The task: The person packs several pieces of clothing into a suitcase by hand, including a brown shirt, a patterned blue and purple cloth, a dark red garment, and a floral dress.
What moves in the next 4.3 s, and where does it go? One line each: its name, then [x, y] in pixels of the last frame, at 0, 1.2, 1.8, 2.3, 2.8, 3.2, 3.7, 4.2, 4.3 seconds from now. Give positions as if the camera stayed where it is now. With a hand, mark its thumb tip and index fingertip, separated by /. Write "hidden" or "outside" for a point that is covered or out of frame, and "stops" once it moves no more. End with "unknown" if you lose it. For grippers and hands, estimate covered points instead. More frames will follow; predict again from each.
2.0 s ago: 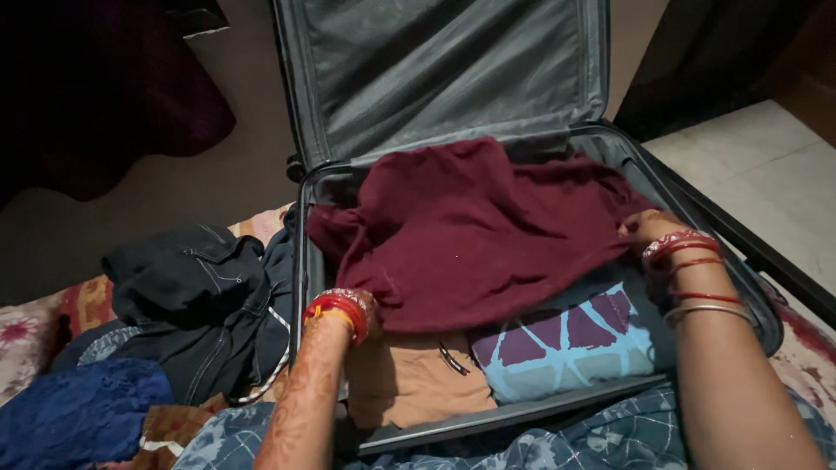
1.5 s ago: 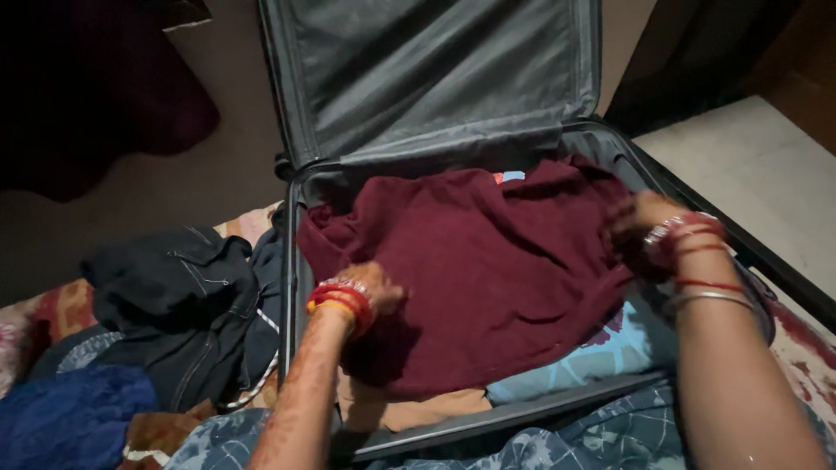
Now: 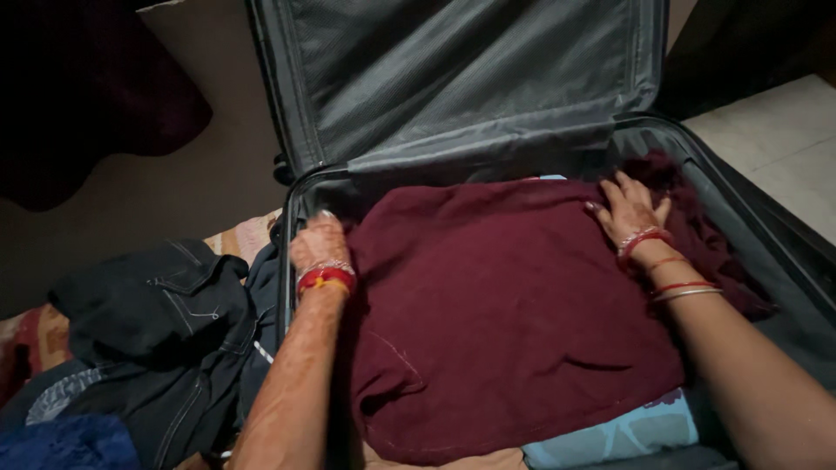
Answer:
dark red garment: [509, 311] [511, 300] [500, 300] [508, 290] [504, 297] [503, 305] [510, 300] [512, 322] [514, 319]
left hand: [320, 225]/[324, 228] [484, 290]/[452, 244] [482, 289]/[452, 243] [486, 286]/[454, 241] [471, 285]/[441, 244] [487, 315]/[455, 262] [463, 343]/[425, 290] outside/[403, 377] outside/[400, 371]
right hand: [590, 206]/[603, 182] [647, 242]/[641, 249] [616, 205]/[656, 212] [716, 126]/[703, 121] [585, 224]/[601, 203] [518, 295]/[519, 240] [551, 320]/[565, 260] [646, 400]/[633, 296] [653, 395]/[645, 291]

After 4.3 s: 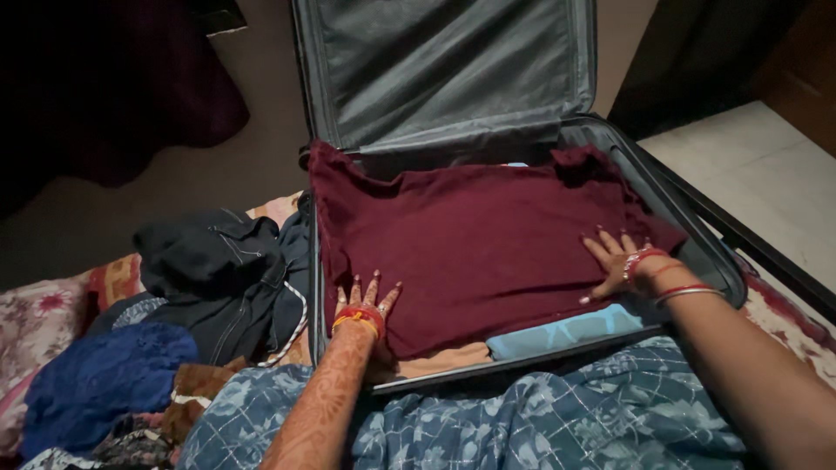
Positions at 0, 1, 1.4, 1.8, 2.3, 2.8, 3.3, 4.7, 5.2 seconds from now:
dark red garment: [483, 251] [519, 230] [512, 222] [529, 235] [543, 248] [538, 242] [542, 232] [546, 230] [557, 251]
left hand: [393, 356]/[400, 283] [458, 293]/[468, 279] [474, 294]/[484, 283] [570, 272]/[559, 242] [500, 211]/[510, 190] [481, 203]/[469, 178] [530, 240]/[504, 204] [544, 290]/[514, 253] [504, 203]/[498, 179]
right hand: [584, 309]/[581, 240] [446, 235]/[440, 215] [414, 199]/[412, 149] [531, 149]/[531, 152] [558, 188]/[564, 178] [581, 182]/[583, 153] [595, 207]/[620, 202] [555, 212]/[568, 187] [533, 210]/[526, 191]

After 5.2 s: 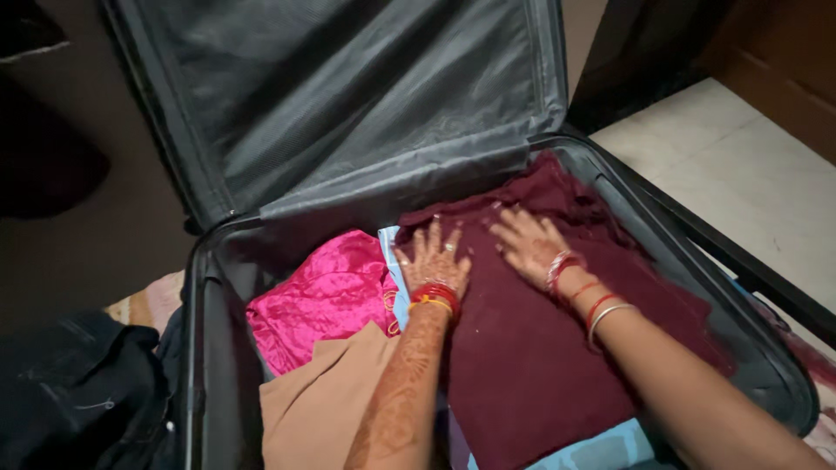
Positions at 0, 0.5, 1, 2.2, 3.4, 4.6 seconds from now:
dark red garment: [542, 313] [533, 305] [533, 307] [536, 291] [523, 304] [495, 271]
left hand: [466, 255]/[454, 222] [459, 252]/[444, 215] [469, 282]/[444, 244] [517, 452]/[531, 371] [474, 384]/[475, 384] [487, 325]/[455, 271]
right hand: [504, 257]/[491, 233] [522, 234]/[525, 201] [505, 267]/[503, 228] [522, 318]/[515, 280] [644, 302]/[600, 277] [639, 194]/[636, 179]

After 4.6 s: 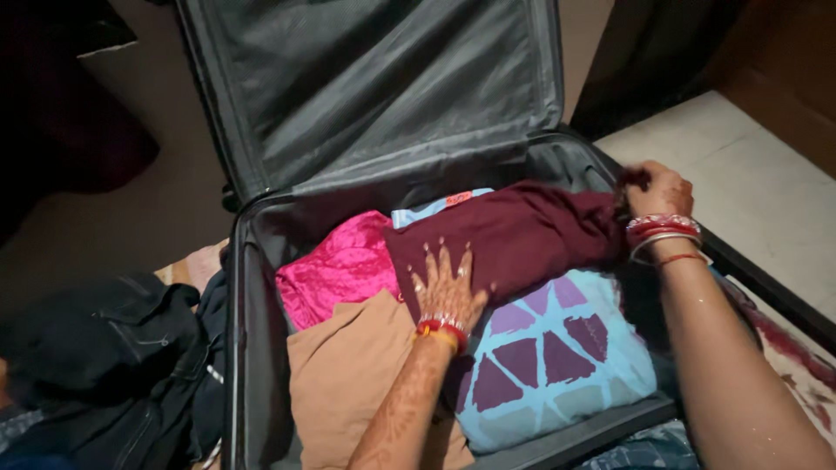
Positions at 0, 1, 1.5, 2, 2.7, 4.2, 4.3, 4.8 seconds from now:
dark red garment: [503, 245] [488, 252] [471, 273] [475, 274] [482, 273] [478, 274] [478, 268] [486, 253]
left hand: [495, 289]/[469, 242] [393, 352]/[433, 297] [468, 285]/[465, 250] [446, 258]/[430, 228] [425, 259]/[394, 235] [462, 294]/[453, 250] [464, 290]/[448, 244] [514, 283]/[484, 237]
right hand: [631, 182]/[630, 170] [611, 187]/[611, 182] [546, 217]/[547, 207] [495, 226]/[492, 205] [513, 228]/[522, 207] [509, 244]/[502, 265] [505, 278]/[508, 305] [511, 232]/[492, 240]

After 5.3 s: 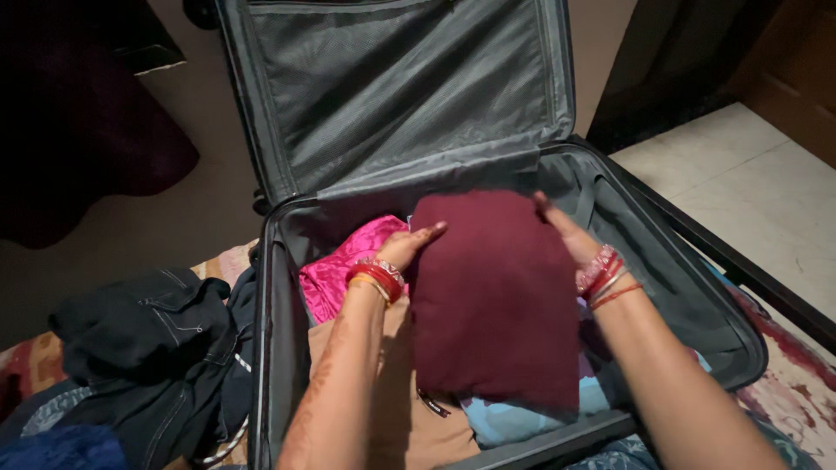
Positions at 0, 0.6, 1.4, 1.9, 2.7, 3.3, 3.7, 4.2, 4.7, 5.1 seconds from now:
dark red garment: [494, 287] [487, 275] [480, 277] [502, 255] [487, 288] [488, 283] [487, 280] [533, 212] [552, 214] [562, 230]
left hand: [436, 224]/[446, 241] [440, 269]/[439, 234] [442, 274]/[397, 244] [422, 252]/[416, 235] [472, 290]/[461, 254] [478, 290]/[463, 255] [448, 276]/[415, 277] [456, 253]/[417, 242] [543, 245]/[528, 212] [537, 226]/[525, 196]
right hand: [542, 202]/[514, 211] [522, 252]/[524, 222] [517, 257]/[523, 225] [546, 227]/[538, 207] [479, 286]/[477, 254] [490, 280]/[498, 244] [515, 255]/[544, 245] [584, 223]/[606, 214] [572, 213]/[608, 184] [542, 218]/[541, 191]

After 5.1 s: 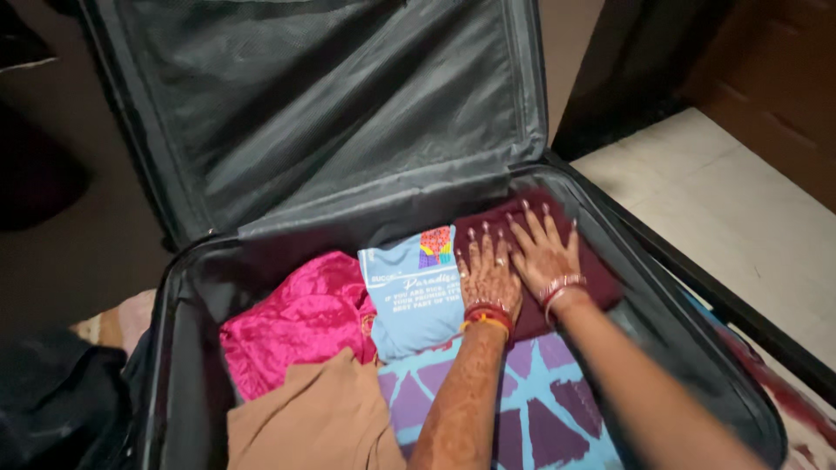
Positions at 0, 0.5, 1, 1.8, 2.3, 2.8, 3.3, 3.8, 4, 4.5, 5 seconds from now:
left hand: [507, 265]/[492, 230] [509, 265]/[500, 234] [508, 262]/[490, 231] [448, 355]/[416, 306] [360, 393]/[313, 354] [350, 396]/[309, 359] [306, 402]/[260, 350] outside outside outside outside
right hand: [512, 254]/[510, 223] [513, 254]/[509, 226] [510, 254]/[508, 220] [452, 323]/[463, 278] [429, 378]/[427, 322] [390, 379]/[384, 327] [304, 383]/[284, 341] outside outside outside outside

